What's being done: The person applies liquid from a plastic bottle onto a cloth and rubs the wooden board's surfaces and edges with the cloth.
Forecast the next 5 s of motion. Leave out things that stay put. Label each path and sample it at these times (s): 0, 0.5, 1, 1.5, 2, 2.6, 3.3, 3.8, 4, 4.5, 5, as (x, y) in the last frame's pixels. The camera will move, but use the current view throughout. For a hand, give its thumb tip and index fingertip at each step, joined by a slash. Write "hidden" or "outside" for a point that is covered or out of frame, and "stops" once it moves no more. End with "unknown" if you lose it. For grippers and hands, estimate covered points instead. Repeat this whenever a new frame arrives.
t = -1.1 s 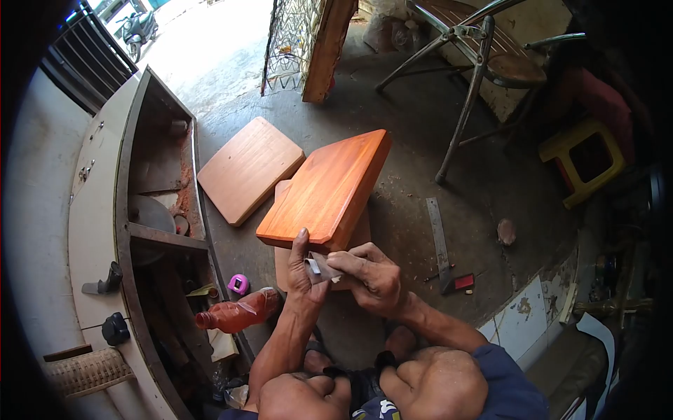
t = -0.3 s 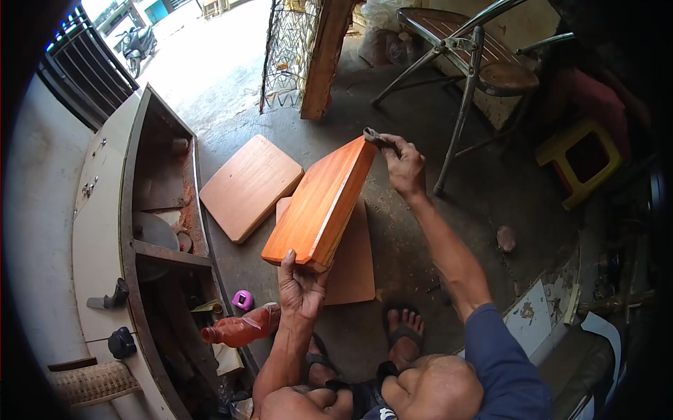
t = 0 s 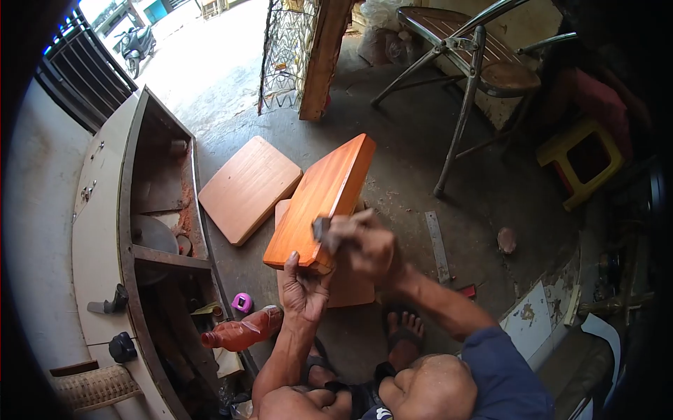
orange stained wooden board: (321, 202) (319, 203) (319, 203) (320, 196) (320, 200) (326, 210) (325, 216) (327, 229) stops
small folded cloth: (322, 229) (372, 126) (350, 144) (320, 251) (349, 247) (353, 281) (363, 214) (387, 183) (381, 192) (368, 202) (325, 261)
left hand: (292, 254)/(307, 241) (279, 262)/(295, 250) (283, 257)/(300, 245) (296, 237)/(310, 226) (316, 227)/(326, 219) (338, 233)/(349, 227) (333, 253)/(343, 246) (322, 281)/(331, 275) (285, 289)/(326, 280) (287, 290)/(333, 281) (288, 289)/(334, 281)
right hand: (348, 241)/(335, 230) (376, 134)/(371, 125) (365, 148)/(360, 140) (354, 257)/(339, 240) (377, 262)/(364, 244) (379, 282)/(362, 274) (383, 217)/(375, 205) (397, 188)/(394, 178) (391, 198)/(385, 193) (383, 209)/(377, 201) (349, 264)/(335, 258)

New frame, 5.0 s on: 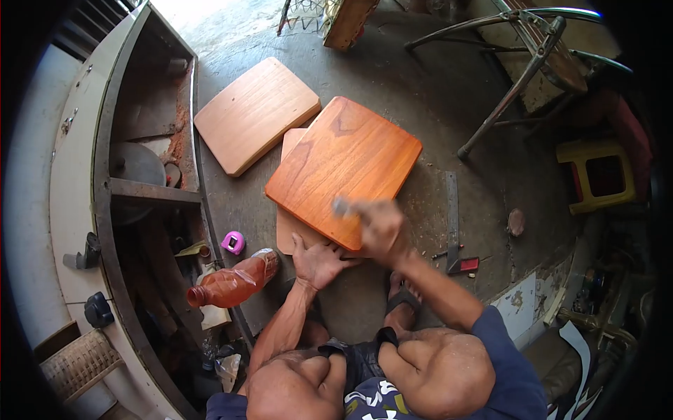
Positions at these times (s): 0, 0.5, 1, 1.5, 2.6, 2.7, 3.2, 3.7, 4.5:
small folded cloth: (343, 207) (309, 251) (314, 234) (314, 212) (299, 203) (290, 214) (291, 234) (447, 208) (426, 191)
left hand: (290, 233)/(342, 228) (287, 235)/(330, 230) (292, 234)/(342, 228) (295, 232)/(342, 227) (296, 231)/(347, 228) (292, 231)/(340, 222) (304, 231)/(342, 223) (328, 252)/(347, 240) (270, 270)/(233, 258)
right hand: (370, 214)/(356, 205) (333, 249)/(320, 244) (333, 240)/(323, 237) (326, 217)/(322, 217) (312, 211)/(304, 208) (311, 214)/(301, 205) (311, 234)/(304, 229) (443, 214)/(447, 200) (425, 205)/(426, 191)

